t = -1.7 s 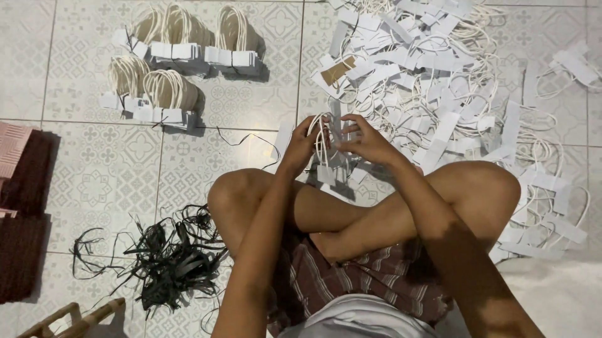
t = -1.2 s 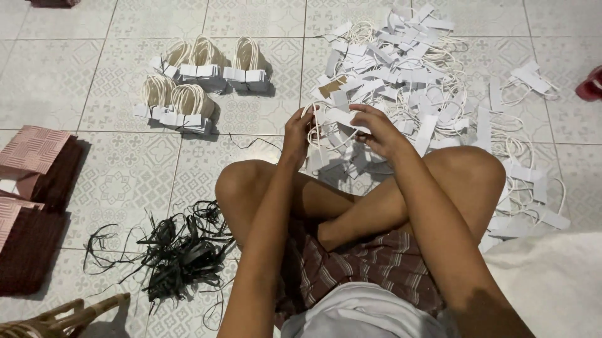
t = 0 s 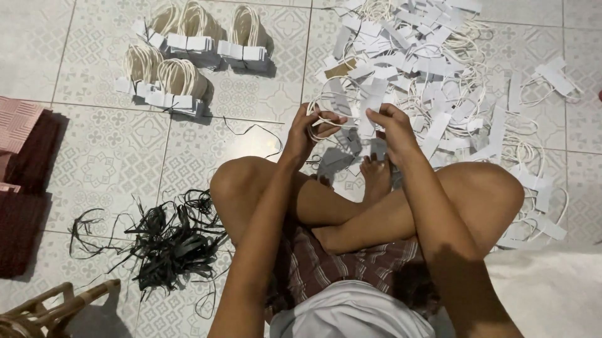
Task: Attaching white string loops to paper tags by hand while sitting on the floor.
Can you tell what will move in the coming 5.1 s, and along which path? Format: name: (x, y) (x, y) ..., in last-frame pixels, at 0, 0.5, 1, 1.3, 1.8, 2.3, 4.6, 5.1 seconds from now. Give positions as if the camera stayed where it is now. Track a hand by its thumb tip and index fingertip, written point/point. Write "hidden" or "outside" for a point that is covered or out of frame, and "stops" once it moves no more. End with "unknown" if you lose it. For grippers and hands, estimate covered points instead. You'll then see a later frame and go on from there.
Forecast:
bunch of white string loops with paper tags: (346, 120) (342, 128) (344, 130) (343, 135) (340, 133) (342, 130) hidden (353, 134)
left hand: (314, 110)/(315, 108) (311, 115)/(322, 121) (323, 114)/(331, 127) (324, 116)/(322, 130) (339, 134)/(330, 136) (327, 125)/(327, 123) (356, 169)/(348, 156) (355, 135)/(342, 121)
right hand: (367, 109)/(372, 115) (359, 129)/(370, 105) (357, 135)/(365, 107) (346, 138)/(358, 108) (351, 135)/(358, 112) (349, 128)/(360, 108) unknown

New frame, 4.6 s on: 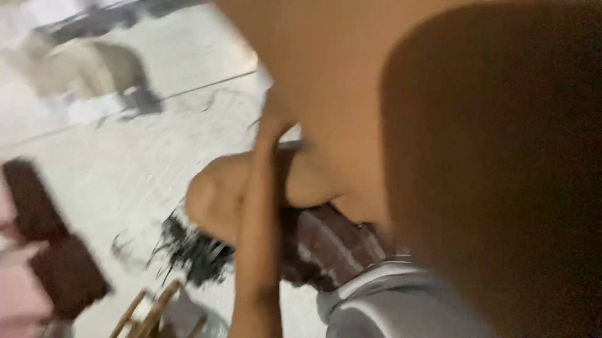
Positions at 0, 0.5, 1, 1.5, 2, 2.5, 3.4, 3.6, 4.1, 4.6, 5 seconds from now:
bunch of white string loops with paper tags: hidden (272, 78) (270, 80) (268, 81) (254, 91) (252, 90) (217, 84) (237, 83) (209, 83) (218, 79) (243, 73)
white paper tag with string loop: hidden hidden hidden hidden hidden hidden (288, 27) (288, 63) (295, 27) (267, 116) (267, 77)
left hand: (309, 96)/(292, 79) (276, 85)/(249, 62) (258, 117)/(260, 109) (227, 85)/(235, 75) (226, 84)/(240, 76) (230, 94)/(246, 105) (185, 87)/(191, 81) (195, 88)/(214, 77) (179, 93)/(188, 78) (215, 85)/(206, 71) (233, 80)/(241, 71)

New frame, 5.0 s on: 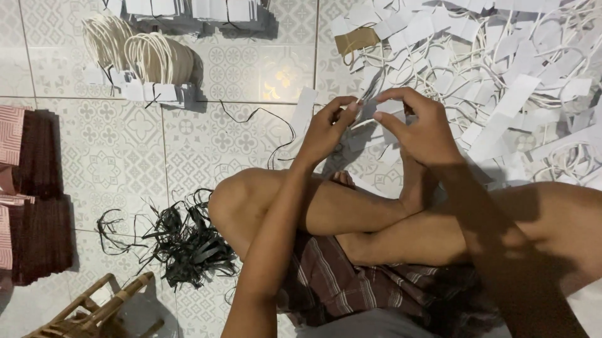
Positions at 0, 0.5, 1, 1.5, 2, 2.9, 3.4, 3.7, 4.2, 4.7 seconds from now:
bunch of white string loops with paper tags: (363, 105) (362, 100) (346, 96) (304, 75) (303, 70) (322, 79) (332, 106) (335, 113) (351, 106) (355, 120)
white paper tag with string loop: (388, 118) (387, 117) (371, 98) (476, 42) hidden hidden hidden hidden hidden hidden
white paper tag with string loop: hidden hidden hidden (380, 92) (380, 92) (376, 95) (348, 114) hidden hidden hidden
left hand: (355, 106)/(359, 102) (365, 115)/(361, 100) (342, 97)/(355, 98) (294, 85)/(309, 77) (296, 86)/(311, 78) (303, 86)/(322, 82) (337, 99)/(347, 88) (351, 116)/(350, 94) (336, 103)/(336, 96) (341, 114)/(338, 99)
right hand: (377, 119)/(379, 101) (378, 114)/(379, 103) (365, 125)/(381, 86) (469, 60)/(473, 49) (431, 87)/(438, 79) (423, 76)/(413, 73) (356, 124)/(348, 96) (354, 125)/(346, 100) (359, 116)/(380, 65) (368, 114)/(376, 68)

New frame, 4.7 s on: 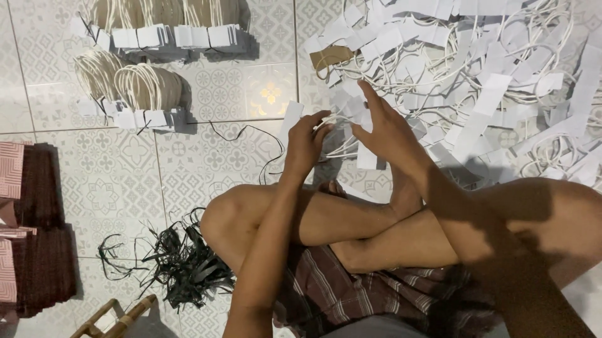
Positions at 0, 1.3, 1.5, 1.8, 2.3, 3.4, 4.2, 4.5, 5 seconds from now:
bunch of white string loops with paper tags: (346, 131) (348, 136) (349, 139) (353, 136) (363, 144) (356, 130) (357, 128) (357, 128) (347, 120)
left hand: (333, 126)/(328, 112) (331, 132)/(338, 119) (328, 133)/(341, 120) (334, 126)/(337, 102) (350, 136)/(353, 125) (317, 121)/(320, 107) (326, 124)/(307, 89) (329, 129)/(315, 92) (312, 114)/(309, 90)
right hand: (357, 125)/(361, 81) (355, 129)/(353, 101) (346, 129)/(356, 84) (349, 132)/(362, 88) (358, 122)/(369, 107) (364, 94)/(361, 112) (374, 85)/(365, 106) (373, 87)/(364, 107) (401, 69)/(387, 75)

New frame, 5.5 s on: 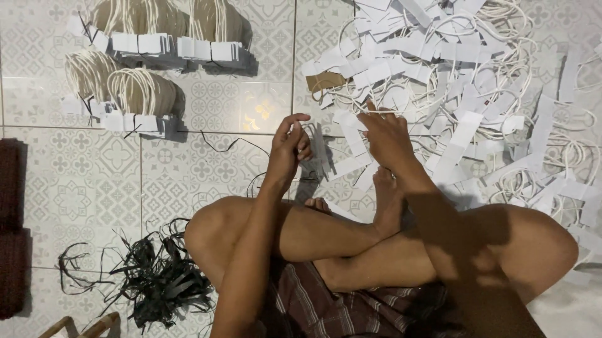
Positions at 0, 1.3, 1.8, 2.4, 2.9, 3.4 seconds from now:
bunch of white string loops with paper tags: (315, 148) (282, 150) (283, 148) (289, 160) (295, 140) (297, 139)
white paper tag with string loop: (356, 133) (364, 141) (332, 137) (314, 142) (317, 122) (323, 124)
left hand: (296, 122)/(308, 117) (311, 135)/(318, 103) (327, 137)/(316, 126) (293, 134)/(300, 135) (297, 122)/(300, 123) (301, 124)/(302, 135)
right hand: (369, 132)/(359, 119) (417, 134)/(407, 118) (386, 149)/(379, 145) (372, 144)/(367, 141) (380, 120)/(382, 109) (378, 120)/(375, 113)

